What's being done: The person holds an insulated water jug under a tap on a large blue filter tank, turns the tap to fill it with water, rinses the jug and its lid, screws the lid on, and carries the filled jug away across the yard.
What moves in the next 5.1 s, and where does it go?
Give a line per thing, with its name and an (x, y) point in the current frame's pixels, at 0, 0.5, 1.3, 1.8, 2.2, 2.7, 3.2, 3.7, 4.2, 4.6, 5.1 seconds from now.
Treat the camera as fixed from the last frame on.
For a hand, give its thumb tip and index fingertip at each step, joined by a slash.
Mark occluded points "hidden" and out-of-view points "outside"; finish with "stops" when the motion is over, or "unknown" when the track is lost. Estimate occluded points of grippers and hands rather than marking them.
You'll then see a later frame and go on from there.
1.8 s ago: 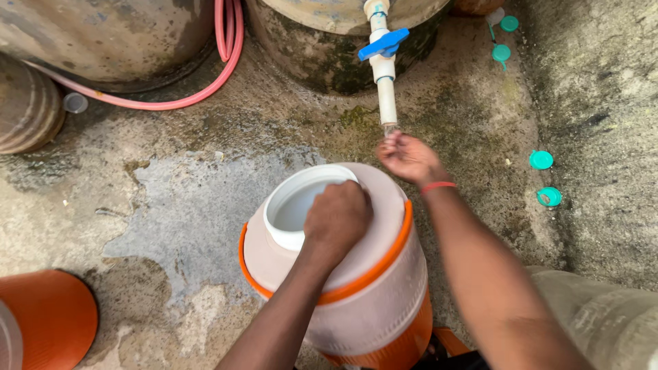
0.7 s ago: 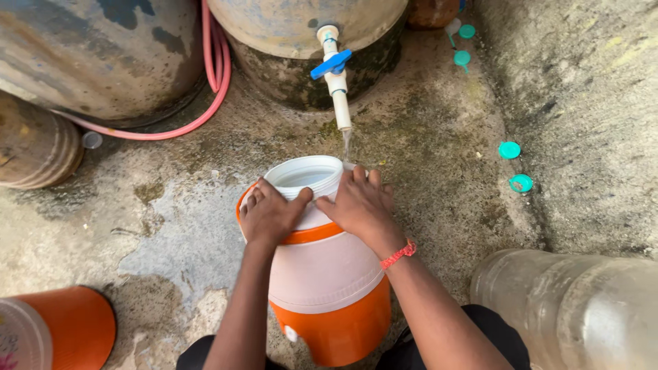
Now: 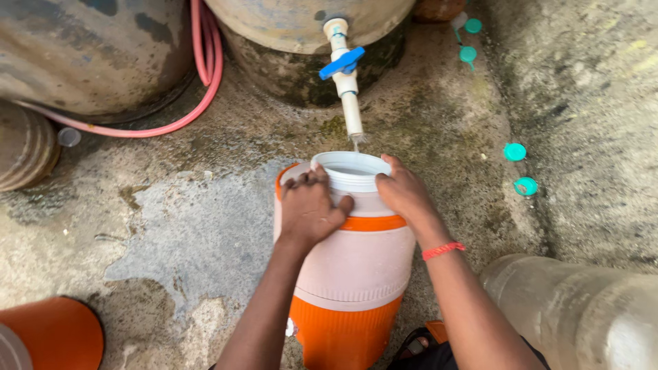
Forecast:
orange and white insulated water jug: (343, 259) (332, 253) (345, 255) (352, 257) (351, 253) (351, 254) (350, 248) (354, 250) (358, 255) (353, 254) (342, 251)
left hand: (348, 200)/(313, 165) (306, 173)/(284, 168) (332, 181)/(312, 187) (332, 177)/(316, 186) (339, 175)/(317, 174) (338, 174)/(320, 176) (335, 179)/(316, 170) (318, 183)/(307, 180) (344, 191)/(329, 164) (338, 183)/(328, 162) (305, 168)/(299, 173)
right hand: (383, 177)/(390, 157) (361, 171)/(366, 169) (367, 176)/(373, 170) (380, 168)/(392, 177) (374, 164)/(382, 163) (373, 163)/(388, 176) (371, 161)/(383, 176) (333, 194)/(339, 160) (345, 196)/(350, 160) (336, 194)/(344, 160) (319, 193)/(343, 164)

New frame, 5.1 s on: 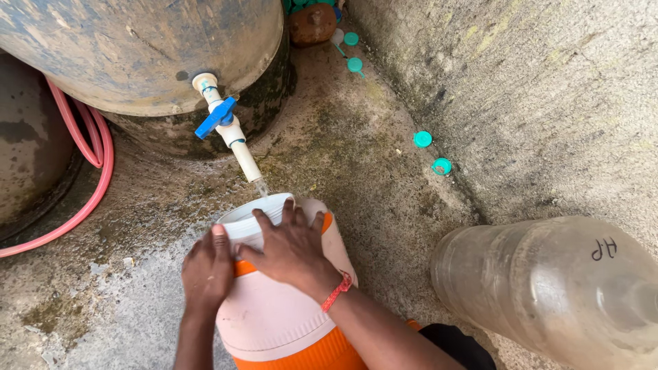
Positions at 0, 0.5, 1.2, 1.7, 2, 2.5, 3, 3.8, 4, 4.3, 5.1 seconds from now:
orange and white insulated water jug: (286, 296) (290, 293) (288, 302) (303, 298) (306, 297) (295, 308) (305, 297) (303, 296) (292, 283) (299, 278) (286, 288)
left hand: (220, 226)/(221, 230) (227, 224)/(238, 231) (208, 225)/(223, 254) (246, 222)/(250, 237) (243, 222)/(245, 233) (226, 221)/(231, 246) (246, 220)/(249, 246) (225, 219)/(225, 236) (223, 223)/(206, 225) (231, 223)/(221, 205) (222, 126)/(189, 137)
right hand: (239, 248)/(259, 208) (258, 237)/(273, 200) (249, 240)/(270, 225) (270, 221)/(286, 198) (279, 222)/(292, 195) (267, 234)/(272, 204) (285, 212)/(288, 190) (278, 216)/(295, 208) (272, 202)/(281, 194) (289, 196)/(306, 159) (261, 226)/(279, 183)

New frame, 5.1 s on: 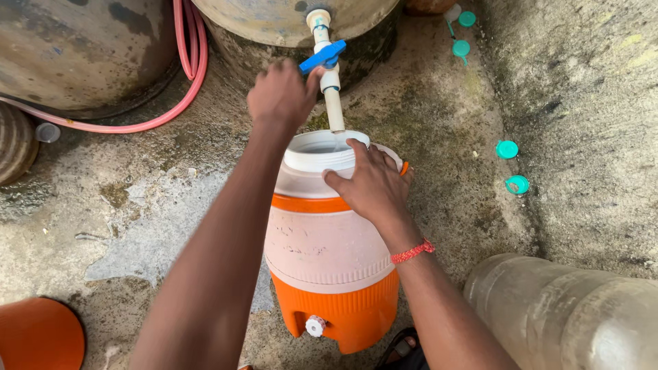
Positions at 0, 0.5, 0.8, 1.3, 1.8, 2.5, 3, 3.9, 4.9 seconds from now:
orange and white insulated water jug: (332, 244) (338, 241) (337, 242) (336, 242) (329, 245) (345, 248) (343, 289) (332, 244) (327, 297)
left hand: (323, 69)/(287, 71) (326, 63)/(294, 90) (326, 65)/(292, 89) (311, 86)/(301, 101) (301, 184)/(282, 184) (326, 192)/(307, 171) (327, 307)/(299, 270) (307, 184)/(289, 168) (307, 299)/(282, 265)
right hand: (329, 178)/(356, 143) (336, 172)/(365, 140) (330, 179)/(356, 145) (335, 176)/(364, 142) (322, 180)/(351, 139) (349, 182)/(390, 143) (347, 288)/(401, 235) (327, 177)/(373, 144) (326, 297)/(379, 246)

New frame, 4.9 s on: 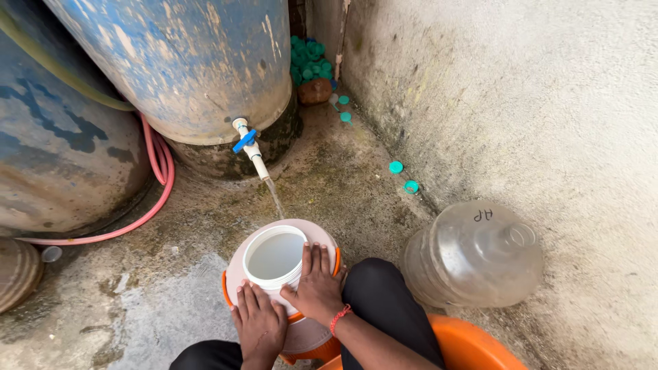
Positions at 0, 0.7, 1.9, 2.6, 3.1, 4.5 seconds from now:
orange and white insulated water jug: (288, 292) (296, 283) (286, 235) (293, 241) (289, 243) (301, 246)
left hand: (276, 301)/(252, 283) (279, 266)/(258, 246) (259, 227)/(245, 219) (271, 216)/(260, 210) (260, 220)/(253, 215) (273, 219)/(271, 213)
right hand: (284, 287)/(311, 244) (290, 258)/(316, 214) (282, 213)/(288, 199) (303, 194)/(306, 189) (293, 201)/(287, 198) (289, 186)/(301, 203)

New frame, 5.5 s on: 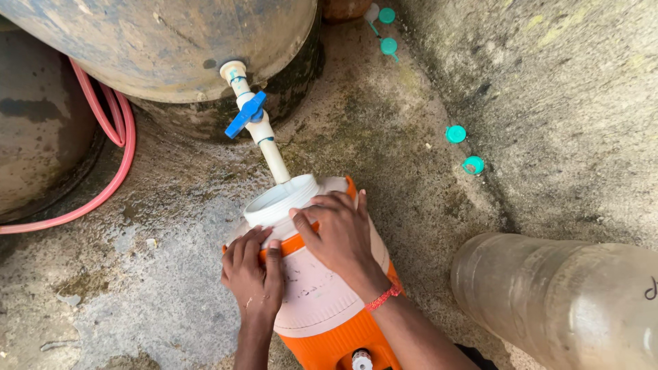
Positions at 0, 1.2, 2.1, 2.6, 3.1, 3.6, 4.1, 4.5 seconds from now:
orange and white insulated water jug: (321, 280) (334, 295) (337, 284) (319, 282) (313, 297) (314, 306) (322, 298) (337, 293)
left hand: (275, 244)/(267, 230) (290, 233)/(281, 253) (248, 261)/(277, 245) (221, 254)/(250, 239) (327, 242)/(295, 201) (259, 225)/(219, 194) (291, 229)/(251, 192) (308, 237)/(271, 198)
right hand: (297, 216)/(307, 218) (323, 193)/(339, 215) (333, 207)/(340, 179) (330, 200)/(335, 187) (317, 211)/(328, 150) (269, 257)/(267, 197) (281, 234)/(294, 169) (300, 212)/(316, 164)

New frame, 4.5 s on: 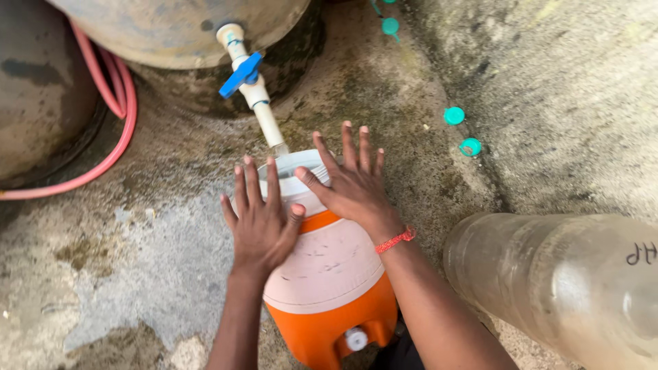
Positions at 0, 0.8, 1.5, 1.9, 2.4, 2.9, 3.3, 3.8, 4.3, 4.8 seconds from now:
orange and white insulated water jug: (327, 259) (308, 264) (324, 265) (319, 269) (312, 265) (306, 260) (307, 258) (301, 264) (297, 263) (304, 271)
left hand: (300, 204)/(265, 166) (252, 195)/(238, 173) (320, 210)/(298, 188) (312, 220)/(289, 197) (304, 226)/(281, 200) (286, 205)/(269, 197) (283, 198)/(255, 179) (264, 201)/(250, 192) (253, 200)/(250, 201) (261, 206)/(252, 231)
right hand: (293, 178)/(311, 133) (257, 213)/(269, 165) (333, 162)/(331, 157) (320, 189)/(313, 170) (318, 186)/(330, 175) (301, 187)/(314, 151) (304, 182)/(298, 155) (280, 193)/(294, 172) (269, 202)/(288, 167) (276, 206)/(297, 192)

